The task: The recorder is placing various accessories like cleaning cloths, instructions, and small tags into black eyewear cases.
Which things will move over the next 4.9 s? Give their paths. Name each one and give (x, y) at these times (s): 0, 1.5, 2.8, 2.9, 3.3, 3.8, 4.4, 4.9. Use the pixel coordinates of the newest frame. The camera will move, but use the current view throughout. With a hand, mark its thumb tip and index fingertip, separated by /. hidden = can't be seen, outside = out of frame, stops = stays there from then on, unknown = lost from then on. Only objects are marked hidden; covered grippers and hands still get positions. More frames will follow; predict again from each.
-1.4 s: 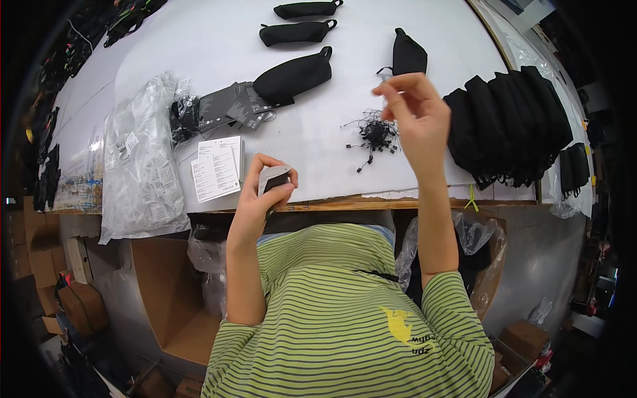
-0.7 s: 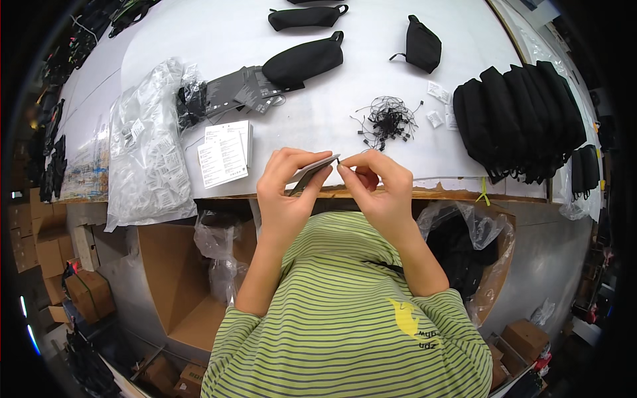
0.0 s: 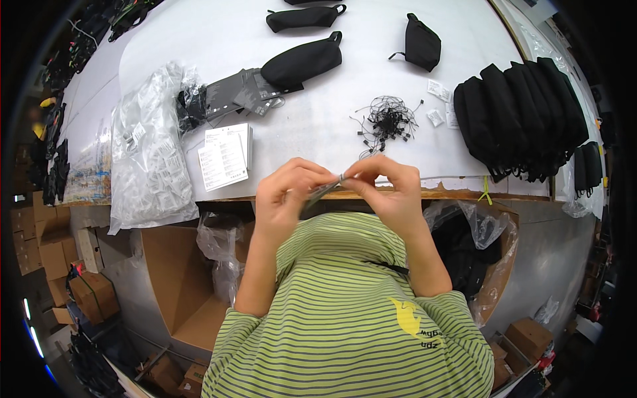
black zippered case: (303, 62) (314, 123) (307, 144) stops
gray and white hang tag cards: (320, 192) (359, 187) (339, 181) (338, 181) (344, 200) (337, 182) (334, 185) (337, 178)
black tag string: (342, 178) (370, 181) (340, 191) (341, 192) (342, 182) (337, 191) (337, 192) (340, 206)
left hand: (323, 182)/(325, 177) (325, 180)/(329, 172) (323, 193)/(321, 192) (327, 196)/(325, 194) (323, 196)/(328, 196) (331, 198)/(331, 198) (330, 196)/(326, 196) (336, 207)/(331, 202)
right hand: (346, 178)/(351, 171) (369, 186)/(370, 186) (359, 196)/(358, 184) (357, 196)/(358, 183) (342, 185)/(351, 178) (342, 185)/(341, 186) (336, 185)/(339, 189) (339, 198)/(340, 200)

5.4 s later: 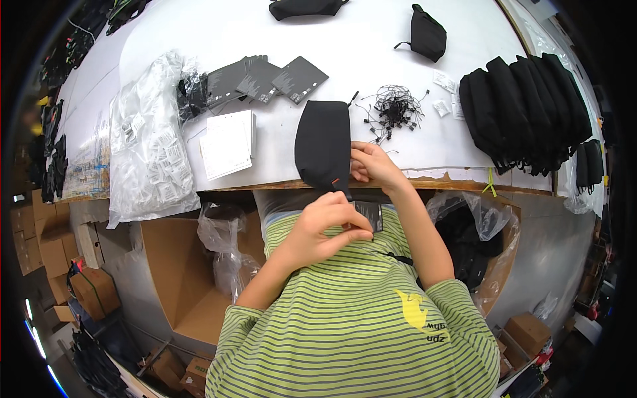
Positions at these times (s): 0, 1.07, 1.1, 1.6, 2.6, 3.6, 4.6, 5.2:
black zippered case: (323, 144) (326, 179) (325, 181) (320, 173) (333, 198) (380, 210) (422, 169) (342, 136)
gray and white hang tag cards: (367, 216) (377, 214) (377, 214) (376, 191) (466, 150) hidden hidden hidden
black tag string: (371, 237) hidden hidden (372, 158) (435, 161) hidden hidden hidden
left hand: (365, 233)/(363, 227) (312, 188)/(317, 180) (310, 187)/(313, 177) (300, 189)/(295, 180) (315, 226)/(310, 207) (365, 222)/(370, 210) (422, 157)/(426, 148) (332, 130)/(326, 114)
right hand: (346, 148)/(338, 152) (358, 178)/(352, 160) (366, 177)/(355, 149) (386, 192)/(375, 156) (457, 153)/(456, 154) (380, 209)/(385, 209) (429, 197)/(434, 186) (402, 160)/(396, 168)

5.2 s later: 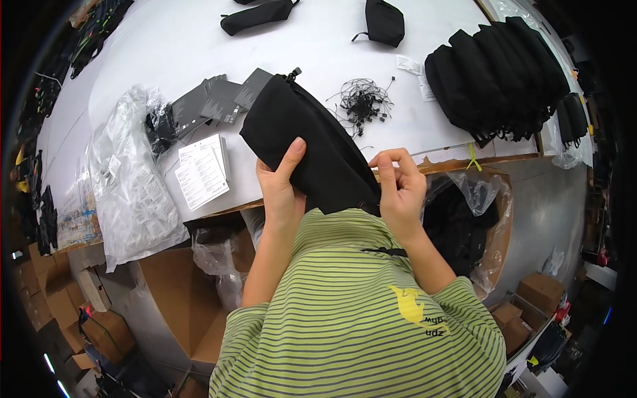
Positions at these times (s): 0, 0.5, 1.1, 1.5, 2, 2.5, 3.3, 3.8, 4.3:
black zippered case: (311, 144) (312, 157) (327, 171) (286, 159) (322, 151) (340, 181) (537, 58) (497, 52) (497, 52)
gray and white hang tag cards: hidden hidden hidden hidden hidden hidden (198, 166) (195, 168) (182, 181)
left hand: (299, 141)/(291, 124) (304, 148)/(293, 130) (328, 155)/(323, 139) (266, 138)/(281, 131) (281, 152)/(297, 139) (297, 179)/(292, 164) (191, 170)/(157, 166) (193, 174)/(164, 166) (172, 182)/(168, 178)
right hand: (375, 158)/(371, 166) (370, 140)/(349, 150) (359, 144)/(363, 138) (340, 215)/(342, 207) (347, 195)/(323, 176) (377, 179)/(377, 156) (521, 71)/(528, 49) (471, 76)/(474, 58) (369, 144)/(372, 141)

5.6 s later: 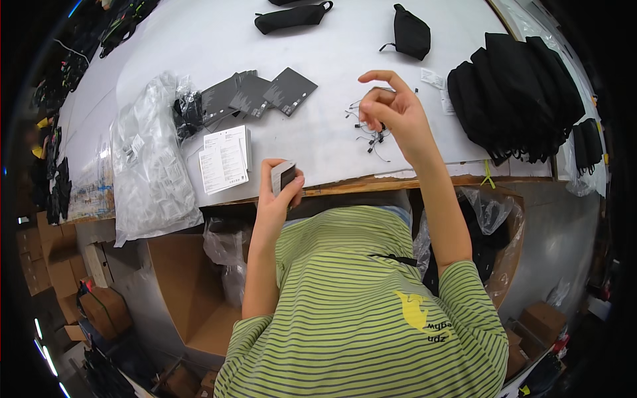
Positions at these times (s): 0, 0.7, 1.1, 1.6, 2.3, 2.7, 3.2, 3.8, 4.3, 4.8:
gray and white hang tag cards: (284, 177) (300, 169) (313, 175) (318, 177) (393, 175) (382, 180) (380, 193) (376, 202) (381, 186) (374, 167)
black tag string: (362, 114) (327, 165) (334, 160) (336, 168) (389, 148) (370, 149) (370, 160) (369, 167) (375, 149) (378, 145)
black zippered case: (411, 34) (411, 34) (411, 34) (411, 34) (411, 34) (406, 35) (288, 19) outside (334, 39) (310, 63)
black zippered case: (292, 18) (292, 18) (292, 18) (292, 18) (292, 18) (292, 18) (292, 18) (293, 18) (342, 74) (344, 80)
black zippered case: outside outside outside outside outside outside outside (282, 20) (356, 87) (362, 95)
left hand: (302, 178)/(290, 165) (324, 165)/(306, 153) (328, 170)/(321, 166) (322, 172)/(325, 166) (365, 90)/(361, 90) (401, 46)/(376, 43) (277, 32)/(266, 26) (295, 6)/(286, 2) (304, 83)/(314, 72) (344, 92)/(357, 79)
right hand: (363, 105)/(359, 82) (332, 171)/(334, 163) (340, 165)/(344, 163) (339, 171)/(342, 165) (385, 146)/(382, 151) (380, 150)/(375, 153) (378, 161)/(377, 167) (377, 171)/(375, 178) (384, 156)/(379, 160) (387, 146)/(383, 151)

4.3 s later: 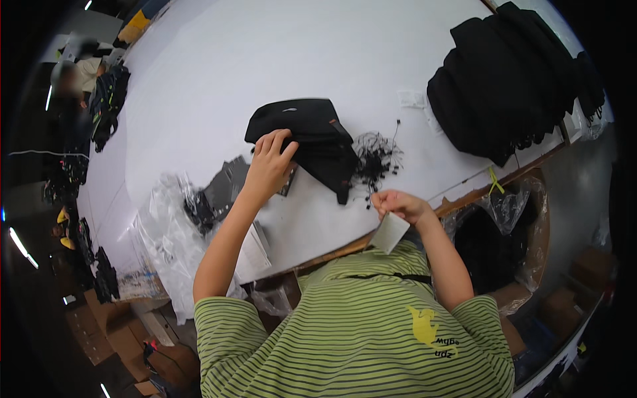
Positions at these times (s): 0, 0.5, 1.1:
gray and white hang tag cards: (388, 233) (377, 220) (339, 234)
black tag string: (372, 202) (374, 200) (340, 214)
black zippered case: (294, 117) (280, 157) (283, 207)
black zippered case: (317, 145) (318, 162) (285, 158)
black zippered case: (330, 169) (331, 199) (331, 199)
left hand: (288, 158)/(292, 147) (326, 160)/(333, 146) (310, 223)/(310, 214)
right hand: (382, 208)/(380, 210) (382, 198)/(381, 203) (342, 215)/(342, 214)

